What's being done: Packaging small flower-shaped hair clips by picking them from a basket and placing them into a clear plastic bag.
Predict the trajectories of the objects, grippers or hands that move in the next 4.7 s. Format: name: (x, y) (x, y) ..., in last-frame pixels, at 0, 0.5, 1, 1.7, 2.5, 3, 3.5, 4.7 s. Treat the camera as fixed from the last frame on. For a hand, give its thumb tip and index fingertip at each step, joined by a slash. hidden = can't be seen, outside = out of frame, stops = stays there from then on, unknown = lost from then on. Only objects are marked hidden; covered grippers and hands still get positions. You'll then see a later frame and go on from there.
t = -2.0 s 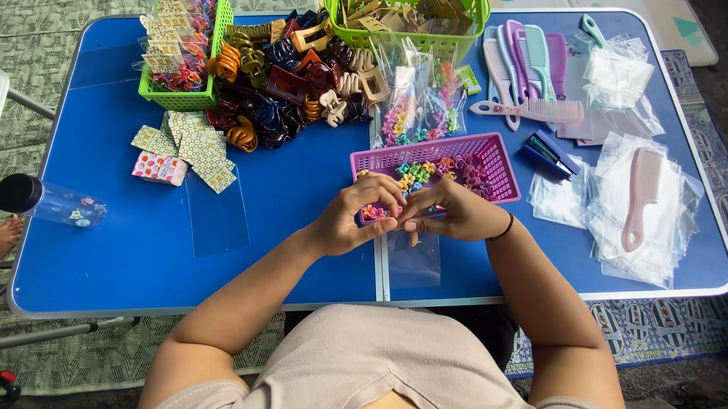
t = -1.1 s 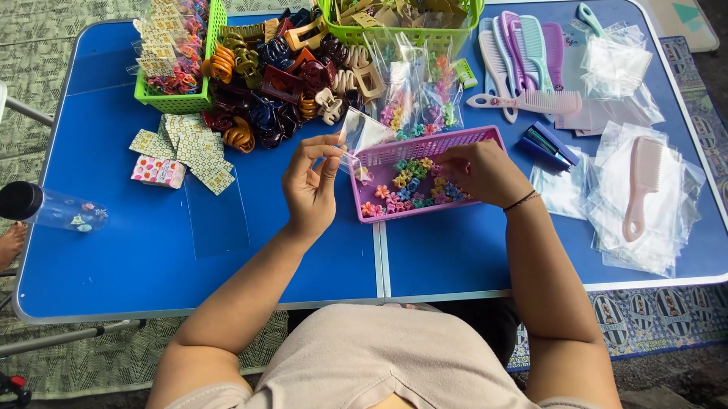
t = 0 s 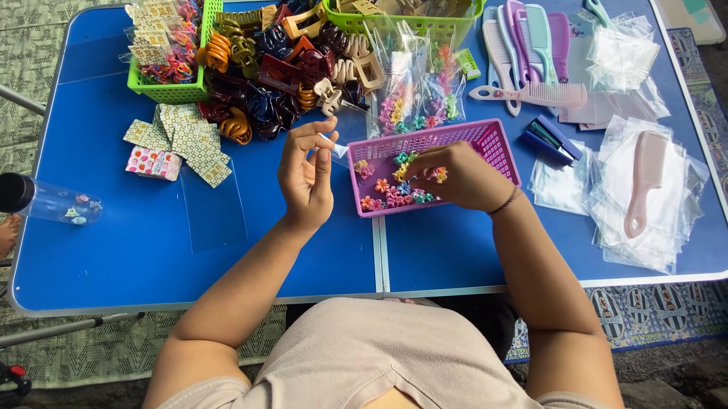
small clear plastic bag: (355, 132) (348, 143) (342, 149) (397, 164) (399, 177) (409, 161) (386, 131) (368, 129)
pink flower hair clip: hidden hidden hidden (431, 129) (400, 181) (403, 172) (361, 135) (351, 131)
left hand: (324, 148)/(333, 148) (334, 153)/(341, 154) (308, 153)/(317, 150) (388, 180)/(397, 181) (397, 168)/(412, 166) (401, 183)/(409, 166) (365, 145)/(368, 129) (356, 139)/(358, 124)
right hand: (410, 185)/(405, 181) (389, 189)/(382, 192) (397, 196)/(384, 194) (427, 142)/(430, 131) (417, 176)/(414, 165) (439, 135)/(437, 136) (434, 130)/(430, 116) (395, 181)/(384, 174)

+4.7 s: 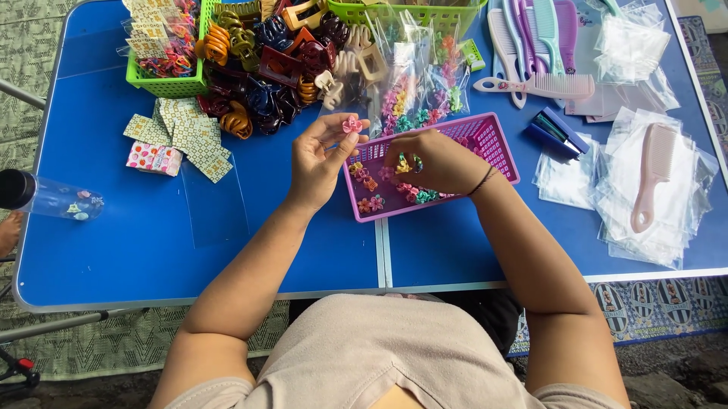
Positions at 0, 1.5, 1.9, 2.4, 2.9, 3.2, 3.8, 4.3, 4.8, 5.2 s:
small clear plastic bag: (370, 123) (379, 124) (396, 136) (401, 141) (399, 144) (397, 148) (394, 145) (390, 143) (390, 138) (380, 129)
pink flower hair clip: (351, 125) (360, 127) (381, 149) (385, 157) (385, 158) (387, 160) (384, 163) (383, 155) (378, 150) (365, 142)
pink flower hair clip: hidden (423, 159) (462, 86) (431, 132) (401, 151) (399, 155) (395, 160) (396, 155) (392, 149) (382, 142)
left hand: (357, 134)/(359, 118) (363, 137)/(367, 119) (376, 158)/(387, 139) (378, 161)/(390, 141) (377, 164)/(388, 145) (378, 165)/(390, 147) (380, 158)/(387, 138) (386, 173)/(385, 140) (384, 170)/(384, 138) (373, 150)/(373, 130)
right hand: (397, 176)/(386, 169) (427, 169)/(424, 154) (466, 90)/(471, 84) (436, 120)/(437, 122) (442, 124)/(420, 126) (426, 154)/(401, 149) (421, 172)/(392, 149) (424, 171)/(397, 142) (423, 163)/(400, 143) (438, 133)/(422, 121)

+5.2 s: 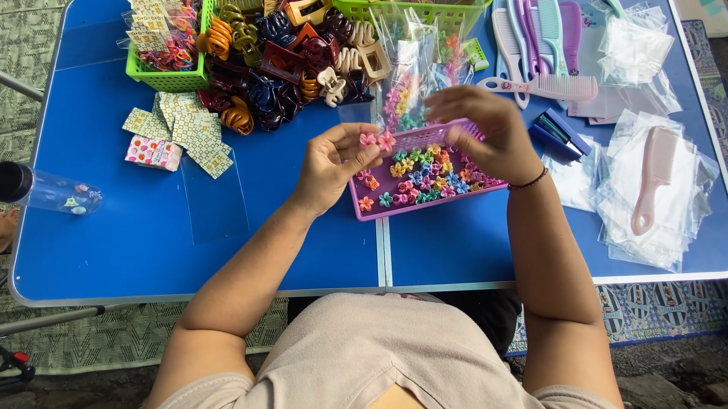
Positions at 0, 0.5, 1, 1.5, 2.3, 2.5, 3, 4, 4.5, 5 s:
small clear plastic bag: (384, 127) (379, 126) (384, 127) (388, 129) (400, 154) (398, 154) (391, 144) (375, 124) (379, 129) (382, 133)
pink flower hair clip: (369, 140) (362, 136) (366, 140) (369, 143) (383, 163) (382, 164) (378, 160) hidden hidden hidden
pink flower hair clip: (386, 141) (380, 137) (383, 138) (387, 143) (399, 166) (399, 167) (395, 159) (379, 134) (384, 140) (387, 142)
blue flower hair clip: hidden hidden hidden (464, 93) (418, 153) (406, 148) (391, 140) (354, 129) (362, 134) (364, 137)
left hand: (377, 148)/(376, 128) (373, 141)/(370, 121) (373, 147)/(371, 123) (376, 153)/(379, 130) (391, 173)/(399, 148) (391, 172)/(398, 151) (385, 160)/(390, 149) (372, 141)/(373, 126) (378, 148)/(381, 133) (378, 151)/(383, 134)
right hand: (443, 132)/(427, 120) (429, 173)/(418, 163) (426, 171)/(421, 163) (461, 101)/(463, 89) (423, 158)/(421, 144) (408, 156)/(406, 141) (416, 130)/(403, 147) (442, 108)/(435, 112) (416, 175)/(414, 171) (413, 186)/(414, 181)

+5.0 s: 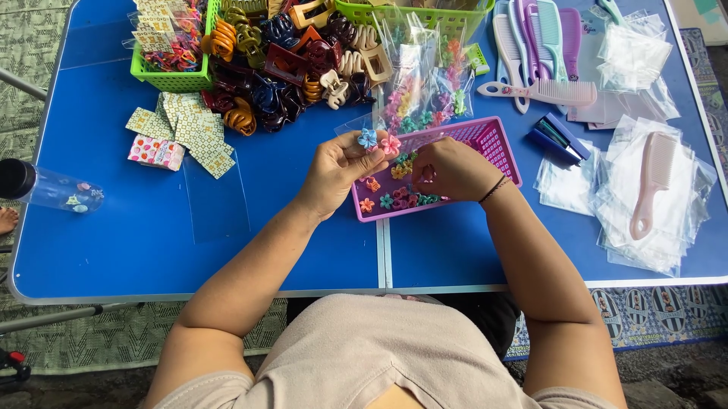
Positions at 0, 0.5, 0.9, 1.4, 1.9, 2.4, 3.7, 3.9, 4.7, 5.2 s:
small clear plastic bag: (386, 135) (391, 137) (380, 127) (384, 132) (399, 147) (400, 160) (390, 145) (435, 110) (436, 100) (446, 96)
pink flower hair clip: (390, 144) (394, 149) (385, 139) (389, 143) (400, 162) (404, 173) hidden hidden hidden hidden
blue flower hair clip: (367, 139) (370, 139) (360, 132) (365, 136) (378, 148) (383, 160) (370, 151) (417, 116) hidden hidden
blue flower hair clip: hidden hidden hidden (444, 128) (433, 141) (410, 153) (387, 146) (432, 110) hidden hidden
left hand: (381, 153)/(386, 137) (382, 155)/(388, 138) (376, 144)/(378, 129) (380, 151)/(383, 134) (389, 166)/(397, 149) (395, 177)/(403, 162) (395, 162)/(395, 139) (390, 157)/(390, 131) (382, 153)/(386, 139) (380, 150)/(384, 140)
right hand: (415, 188)/(416, 183) (444, 148)/(443, 141) (438, 144)/(436, 134) (437, 139)/(436, 122) (436, 147)/(444, 112) (419, 161)/(418, 126) (395, 140)/(398, 130) (444, 104)/(445, 101) (460, 102)/(460, 96) (575, 131)/(583, 126)

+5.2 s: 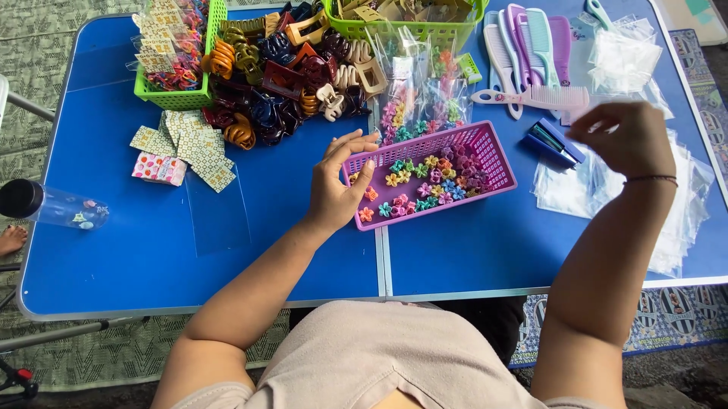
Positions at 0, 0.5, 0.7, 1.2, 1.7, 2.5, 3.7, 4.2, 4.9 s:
small clear plastic bag: hidden hidden (560, 188) (564, 189) (465, 181) (394, 196) (395, 199) (398, 186) (405, 174)
blue stapler: (553, 144) (553, 144) (553, 144) (538, 146) (535, 154) stops
left hand: (374, 160)/(377, 150) (376, 161)/(380, 153) (376, 162)/(380, 154) (376, 162)/(380, 155) (375, 169)/(391, 149) (374, 157)/(380, 151) (380, 169)/(383, 160) (388, 180)/(386, 155) (379, 169)/(386, 159)
right hand: (567, 135)/(574, 130) (537, 185)/(558, 165) (549, 178)/(560, 169) (540, 164)/(559, 171) (450, 145)/(460, 151) (397, 162)/(400, 145) (404, 161)/(405, 161) (410, 153)/(406, 153) (433, 136)/(433, 136)

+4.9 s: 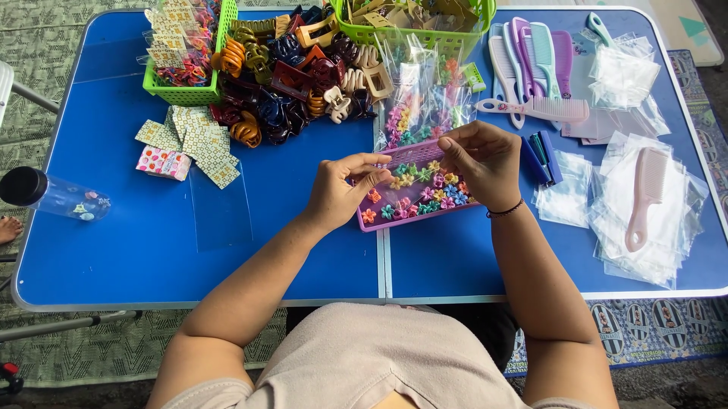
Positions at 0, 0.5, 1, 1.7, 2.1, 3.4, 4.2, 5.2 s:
yellow flower hair clip: hidden hidden hidden (464, 128) (454, 153) (411, 171) (412, 173) (409, 182)
yellow flower hair clip: hidden hidden hidden hidden hidden hidden (464, 125) (421, 178)
right hand: (440, 139)/(440, 139) (467, 135)/(463, 135) (450, 180)/(448, 166) (467, 132)/(478, 114) (458, 159)/(461, 130) (434, 169)/(437, 148) (478, 124)/(474, 115) (464, 141)/(459, 147)

